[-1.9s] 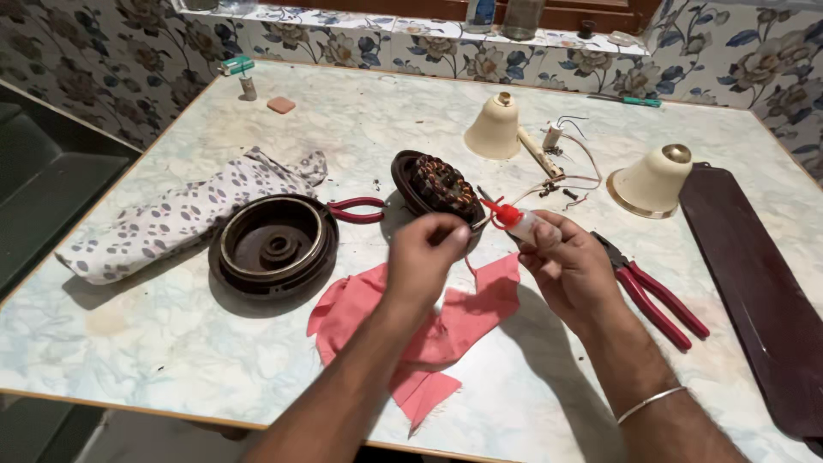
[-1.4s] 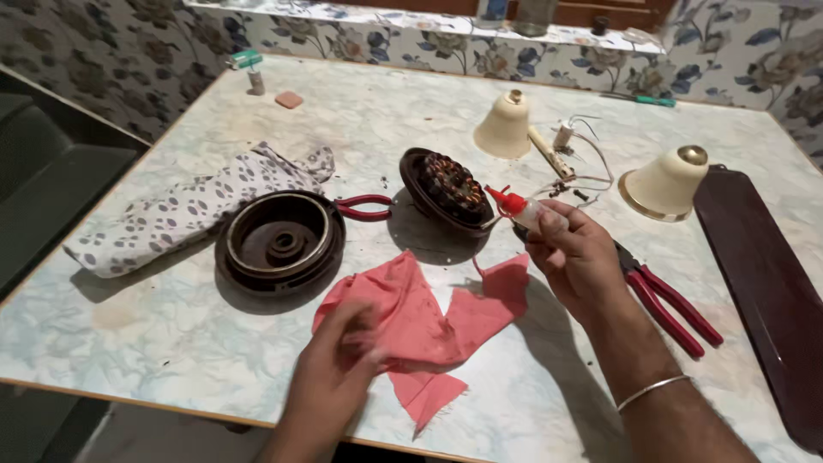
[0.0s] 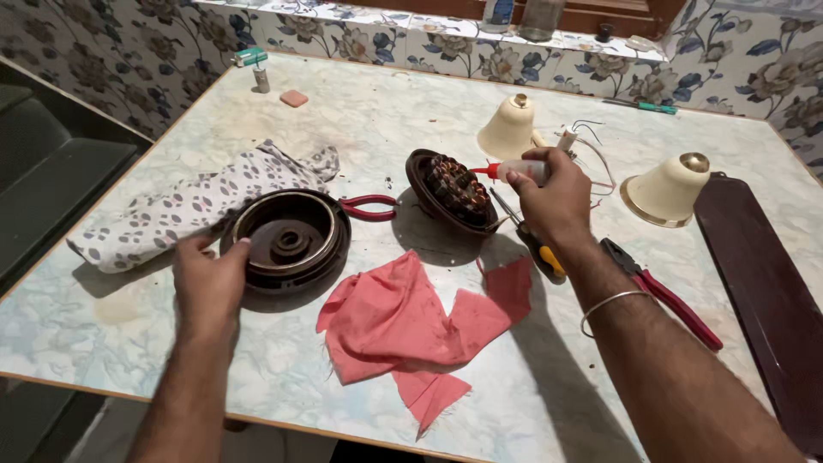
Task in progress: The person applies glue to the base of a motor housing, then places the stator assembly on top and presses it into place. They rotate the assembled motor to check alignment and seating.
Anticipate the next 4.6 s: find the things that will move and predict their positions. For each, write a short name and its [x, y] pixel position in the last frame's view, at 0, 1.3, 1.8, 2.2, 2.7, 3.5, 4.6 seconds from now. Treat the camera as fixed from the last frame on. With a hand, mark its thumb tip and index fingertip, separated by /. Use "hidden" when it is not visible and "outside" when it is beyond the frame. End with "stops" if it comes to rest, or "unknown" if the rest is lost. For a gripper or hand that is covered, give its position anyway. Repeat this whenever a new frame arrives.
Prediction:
small glue bottle with red nozzle: [517, 171] [489, 214] [483, 266] [459, 276] [445, 276] [441, 276] [445, 267]
dark round motor housing base with silver ring: [288, 240] [352, 265] [409, 284] stops
left hand: [245, 241]/[206, 239] [316, 264]/[295, 254] [377, 263]/[365, 244] [380, 261]/[373, 244] stops
right hand: [511, 175]/[529, 157] [498, 217]/[495, 199] [483, 273]/[489, 247] [461, 290]/[469, 257] [450, 290]/[454, 259] [451, 282]/[450, 254] [444, 276]/[448, 244]

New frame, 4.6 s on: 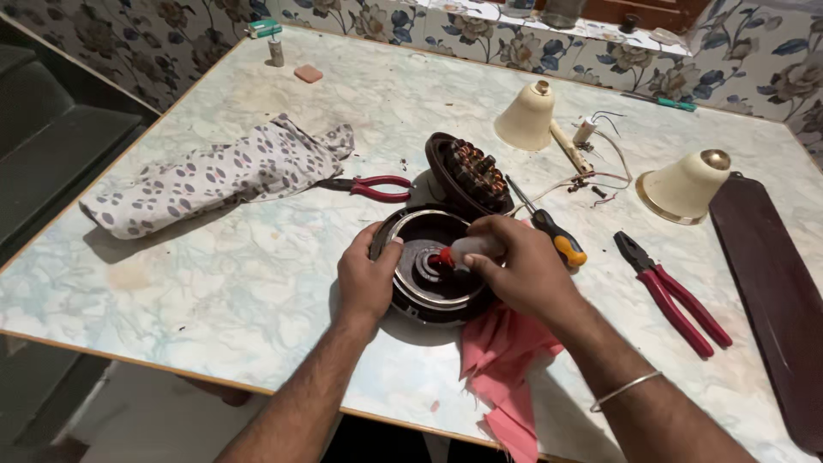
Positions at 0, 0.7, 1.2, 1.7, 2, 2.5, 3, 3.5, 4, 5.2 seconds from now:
small glue bottle with red nozzle: [468, 251] [465, 243] [467, 243] [467, 246] [473, 252] [470, 255] [471, 250] [472, 252] [475, 252] [447, 224]
left hand: [396, 239]/[393, 224] [397, 240]/[394, 225] [399, 241]/[395, 228] [397, 240]/[395, 225] [396, 240]/[393, 226] [394, 241]/[391, 228] [394, 241]/[391, 228] [399, 245]/[391, 228] [404, 246]/[390, 222] [395, 255]/[378, 232]
right hand: [467, 260]/[472, 229] [464, 256]/[463, 226] [466, 254]/[468, 223] [471, 256]/[468, 228] [475, 262]/[475, 232] [478, 260]/[473, 235] [474, 260]/[475, 232] [473, 260]/[473, 231] [481, 259]/[483, 228] [449, 242]/[438, 205]

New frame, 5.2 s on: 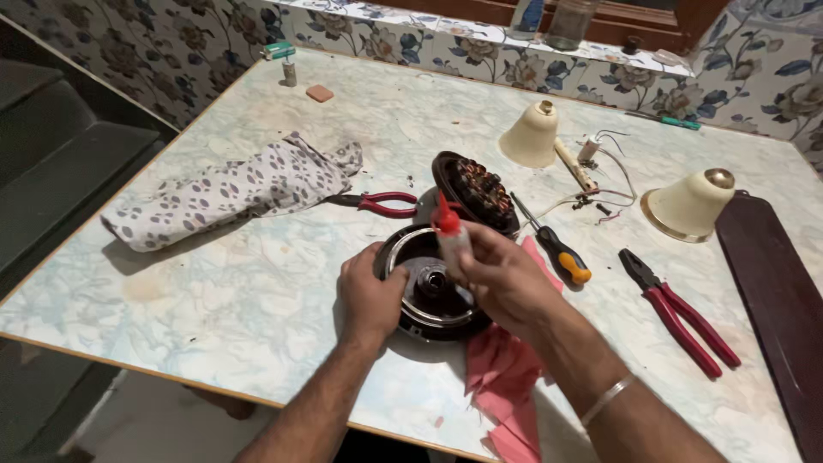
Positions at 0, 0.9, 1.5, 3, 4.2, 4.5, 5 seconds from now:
small glue bottle with red nozzle: [453, 240] [295, 221] [297, 229] stops
dark round motor housing base with silver ring: [431, 284] [441, 268] [440, 293] [488, 300] [507, 304] stops
pink cloth rag: [504, 372] [504, 372] [504, 372] [624, 344] [650, 298] stops
screwdriver with black and yellow handle: [553, 244] [553, 244] [553, 244] [553, 244] [595, 202] [630, 181] [630, 181]
white electrical wire: [589, 193] [589, 193] [589, 193] [589, 193] [592, 202] [596, 200] [609, 195]
left hand: [403, 270]/[386, 248] [413, 277]/[397, 278] [405, 264]/[398, 254] [443, 276]/[441, 244] [463, 284]/[459, 254] stops
right hand: [455, 258]/[444, 222] [295, 236]/[295, 219] [340, 238]/[344, 209] [666, 340]/[666, 326] [565, 240]/[573, 216] [539, 233]/[541, 224] [559, 209]/[562, 211]

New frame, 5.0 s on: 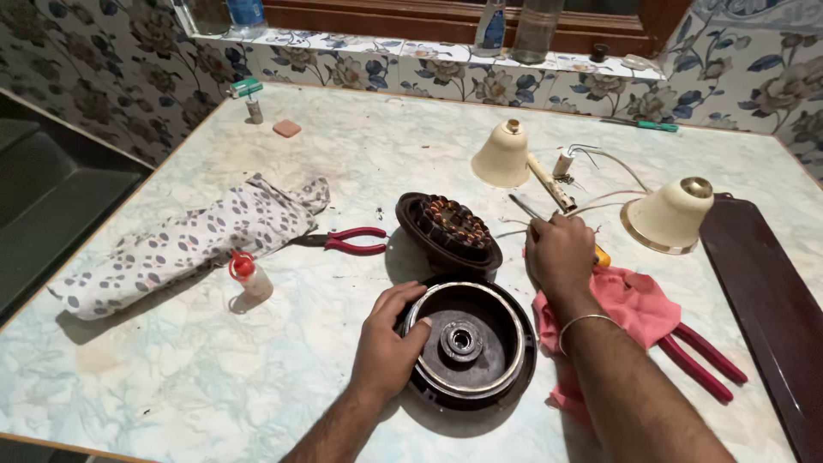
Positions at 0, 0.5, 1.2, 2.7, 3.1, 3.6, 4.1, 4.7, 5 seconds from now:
dark round motor housing base with silver ring: [464, 342] [461, 347] [461, 347] [461, 347] [461, 347] [462, 315] [459, 305] [456, 300] [457, 298]
stator assembly with copper coils and brown cover: [450, 231] [450, 231] [445, 239] [434, 221] [436, 219] [422, 216] [414, 211] [407, 211] [407, 211]
white electrical wire: [579, 210] [578, 206] [593, 199] stops
left hand: [425, 322]/[422, 288] [418, 306]/[415, 284] [399, 209]/[422, 212] [380, 222]/[414, 211] [375, 221]/[414, 210] [360, 222]/[395, 208] [351, 219]/[385, 204] [344, 220]/[376, 206] [343, 220]/[376, 208]
right hand: [529, 228]/[533, 230] [534, 235]/[536, 213] [500, 246]/[487, 253] [480, 286]/[468, 269] [462, 300]/[450, 286] [482, 274]/[479, 261] [484, 266]/[489, 257] [484, 262]/[498, 257] [483, 262]/[496, 249]

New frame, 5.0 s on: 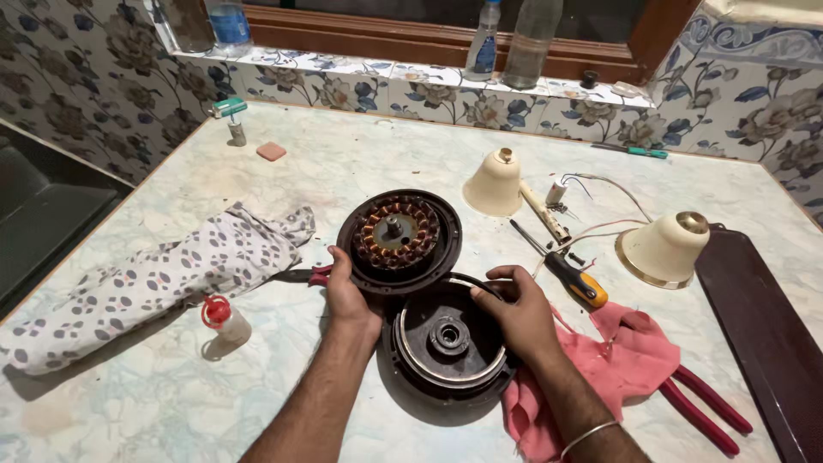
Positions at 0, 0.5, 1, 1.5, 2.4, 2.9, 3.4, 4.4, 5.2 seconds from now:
dark round motor housing base with silver ring: [450, 338] [455, 339] [443, 402] stops
stator assembly with copper coils and brown cover: [399, 238] [407, 238] [400, 252] [424, 232] [455, 251] [473, 265] [460, 296] [455, 304] [455, 306]
left hand: [332, 249]/[366, 235] [339, 241]/[375, 228] [335, 242]/[356, 232] [355, 217]/[387, 210] [376, 203]/[412, 211] [416, 227]/[425, 224] [399, 223]/[417, 236] [383, 248]/[408, 247] [387, 256]/[408, 250]
right hand: [475, 293]/[488, 278] [481, 285]/[485, 267] [460, 265]/[461, 250] [477, 260]/[477, 231] [566, 214]/[497, 202] [545, 229]/[526, 205] [510, 262]/[487, 250] [524, 259]/[487, 255] [516, 264]/[485, 255]

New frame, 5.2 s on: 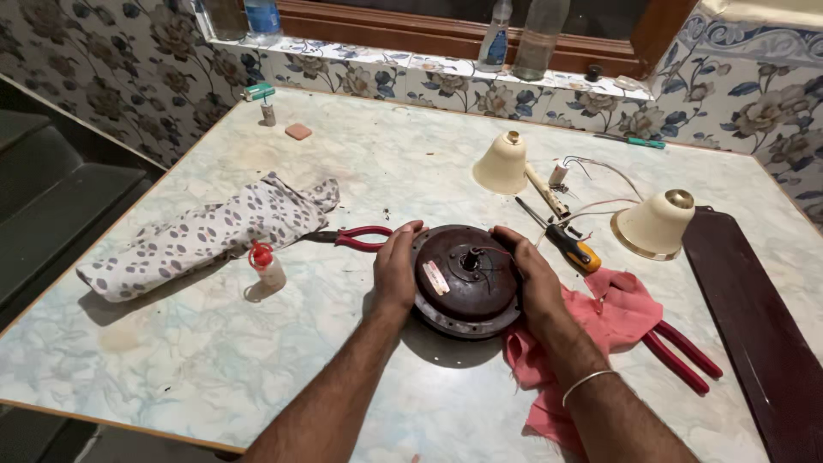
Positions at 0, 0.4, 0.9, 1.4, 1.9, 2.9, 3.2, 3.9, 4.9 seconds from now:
left hand: [404, 229]/[423, 225] [409, 235]/[425, 231] [404, 242]/[428, 236] [396, 246]/[427, 237] [401, 244]/[424, 236] [405, 246]/[429, 248] [409, 245]/[427, 247] [401, 241]/[427, 241] [408, 243]/[430, 244]
right hand: [525, 237]/[495, 231] [514, 249]/[497, 236] [522, 256]/[503, 245] [528, 245]/[498, 244] [536, 254]/[509, 250] [538, 257]/[513, 251] [536, 257]/[512, 250] [541, 261]/[517, 254] [532, 268]/[518, 260]

